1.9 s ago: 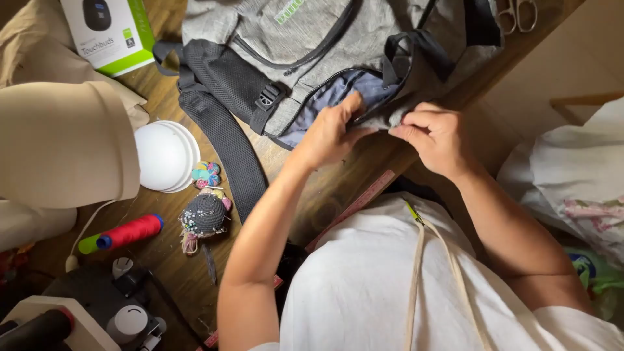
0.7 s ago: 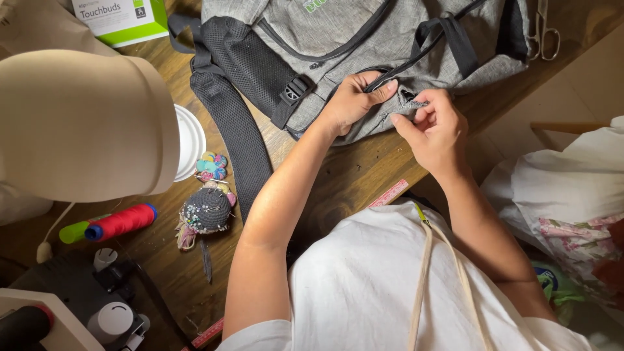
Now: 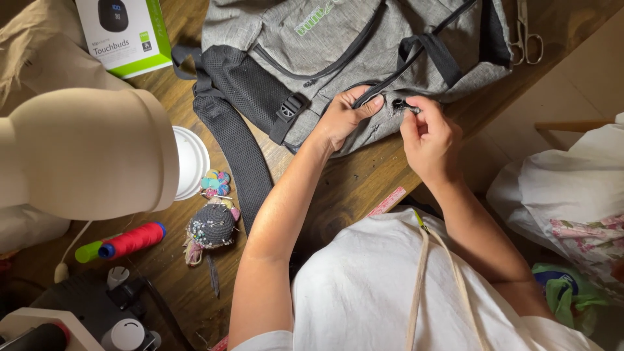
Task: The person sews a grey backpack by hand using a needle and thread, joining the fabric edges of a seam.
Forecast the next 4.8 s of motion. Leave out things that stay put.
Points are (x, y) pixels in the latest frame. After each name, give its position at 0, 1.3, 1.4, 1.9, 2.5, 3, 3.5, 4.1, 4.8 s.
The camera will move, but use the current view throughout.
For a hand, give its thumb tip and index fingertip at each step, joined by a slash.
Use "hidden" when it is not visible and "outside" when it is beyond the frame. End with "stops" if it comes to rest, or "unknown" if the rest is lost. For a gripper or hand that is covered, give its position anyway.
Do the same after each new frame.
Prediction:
grey backpack: (353, 59) (358, 56) (360, 56) (357, 58) (359, 55) (360, 56) (363, 55) (370, 46) (365, 45)
left hand: (389, 97)/(388, 96) (404, 108)/(402, 98) (403, 105)/(401, 99) (390, 96)/(389, 96) (393, 89)/(390, 95) (394, 88)/(389, 96) (393, 91)/(390, 97) (413, 87)/(409, 92) (406, 102)/(400, 98)
right hand: (411, 112)/(407, 103) (403, 116)/(402, 118) (409, 115)/(406, 117) (408, 116)/(409, 111) (388, 158)/(392, 164) (397, 113)/(397, 113) (403, 124)/(399, 122) (426, 103)/(439, 94) (420, 88)/(419, 90)

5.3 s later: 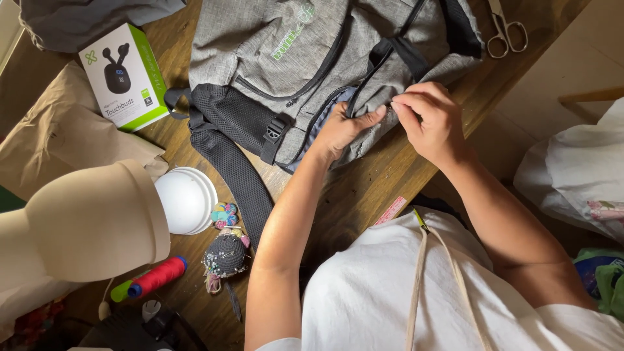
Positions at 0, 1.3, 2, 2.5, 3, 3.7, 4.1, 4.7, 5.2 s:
grey backpack: (334, 68) (308, 71) (310, 72) (311, 72) (310, 69) (302, 71) stops
yellow-green thread snips: (419, 218) (419, 218) (419, 218) (419, 218) (419, 230) (371, 131) stops
left hand: (393, 105)/(381, 119) (354, 114)/(359, 102) (347, 113)/(356, 105) (347, 112)/(356, 103) (351, 111)/(358, 102) (346, 109)/(351, 105) stops
right hand: (397, 101)/(395, 100) (351, 101)/(363, 94) (368, 94)/(373, 99) (396, 92)/(400, 95) (415, 242)/(428, 236) (359, 132)/(369, 150) (363, 124)/(359, 137) stops

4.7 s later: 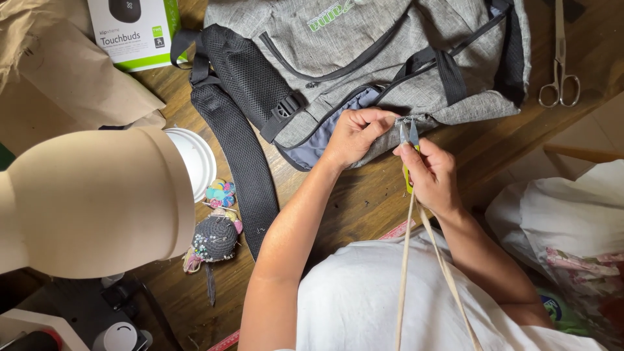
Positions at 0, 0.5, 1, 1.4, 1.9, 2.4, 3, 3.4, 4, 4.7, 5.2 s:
yellow-green thread snips: (409, 146) (408, 146) (434, 149) (418, 136) (417, 125) (442, 114) (418, 110) (414, 111) (420, 112) (418, 112) (435, 103)
left hand: (394, 120)/(401, 118) (396, 120)/(402, 120) (393, 124)/(399, 123) (395, 128)/(400, 127) (408, 136)/(408, 124) (395, 122)/(407, 118) (385, 117)/(402, 120) (385, 117)/(399, 124) (385, 117)/(399, 121) (383, 117)/(399, 121) (397, 129)/(395, 134)
right hand: (407, 146)/(398, 155) (405, 145)/(397, 154) (413, 137)/(422, 130) (404, 118)/(407, 122) (403, 110)/(405, 119) (424, 128)/(434, 98) (410, 118)/(430, 105) (407, 118)/(424, 106) (412, 119)/(428, 102) (410, 117)/(426, 105) (416, 108)/(428, 98)

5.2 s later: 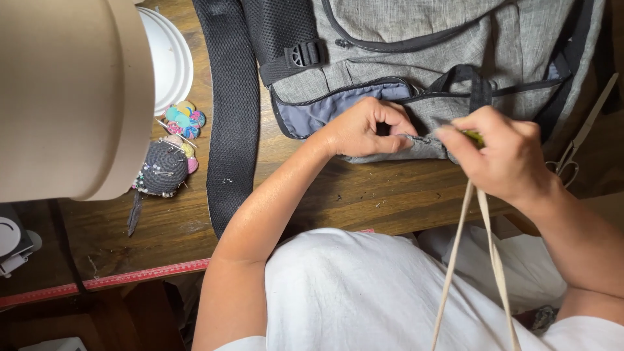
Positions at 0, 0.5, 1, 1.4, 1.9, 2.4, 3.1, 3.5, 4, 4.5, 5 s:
yellow-green thread snips: (466, 137) (422, 153) (420, 154) (415, 155) (432, 161) (412, 157) (440, 150) (436, 135) (436, 132) (435, 134) (448, 154)
left hand: (412, 144)/(407, 147) (409, 135)/(416, 135) (407, 135)/(417, 131) (404, 136)/(415, 131) (405, 138)/(412, 136) (403, 139)/(412, 135) (406, 132)/(415, 133) stops
right hand: (441, 131)/(458, 127) (417, 154)/(405, 153) (415, 156)/(403, 153) (411, 156)/(399, 153) (431, 155)/(414, 158) (411, 156)/(396, 157) (427, 160)/(449, 147) (426, 141)/(446, 131) (424, 135)/(446, 131) (424, 134)/(450, 141) (435, 159)/(454, 146)

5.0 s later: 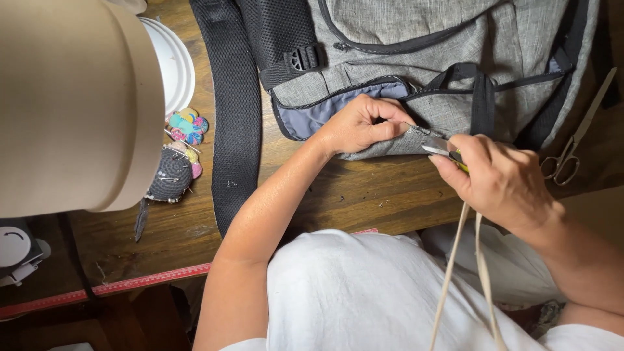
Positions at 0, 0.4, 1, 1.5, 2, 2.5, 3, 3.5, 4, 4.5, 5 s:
yellow-green thread snips: (449, 152) (437, 136) (461, 145) (440, 155) (445, 160) (412, 162) (412, 164) (412, 162) (411, 162) (410, 159) (416, 156)
left hand: (403, 128)/(417, 129) (404, 127)/(417, 129) (404, 129)/(416, 131) (416, 125)/(422, 132) (420, 143)/(418, 138) (406, 134)/(419, 131) stops
right hand: (437, 157)/(455, 144) (423, 140)/(450, 143) (456, 149)/(466, 137) (421, 159)/(447, 148) (458, 158)/(449, 148) (423, 157)/(404, 157) (425, 161)/(406, 163) (425, 158)/(405, 161) (424, 157)/(405, 159) (426, 151)/(407, 153) (423, 138)/(410, 165)

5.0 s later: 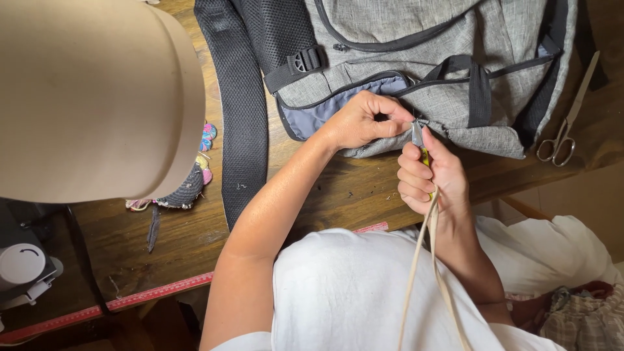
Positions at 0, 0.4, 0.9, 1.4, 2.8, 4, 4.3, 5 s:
grey backpack: (406, 54) (404, 55) (406, 54) (408, 55) (405, 62) (399, 65) (405, 60) (410, 61)
yellow-green thread snips: (421, 146) (419, 146) (435, 150) (427, 156) (418, 145) (426, 128) stops
left hand: (407, 129)/(415, 124) (404, 133)/(414, 128) (422, 137)/(426, 126) (410, 131)/(405, 134) (403, 142)/(403, 145) (399, 145)/(397, 145) (423, 153)/(397, 149) (433, 146)/(428, 146)
right hand: (427, 129)/(416, 155) (424, 128)/(416, 156) (453, 132)/(418, 150) (441, 138)/(407, 159) (416, 137)/(426, 166) (430, 129)/(441, 149) stops

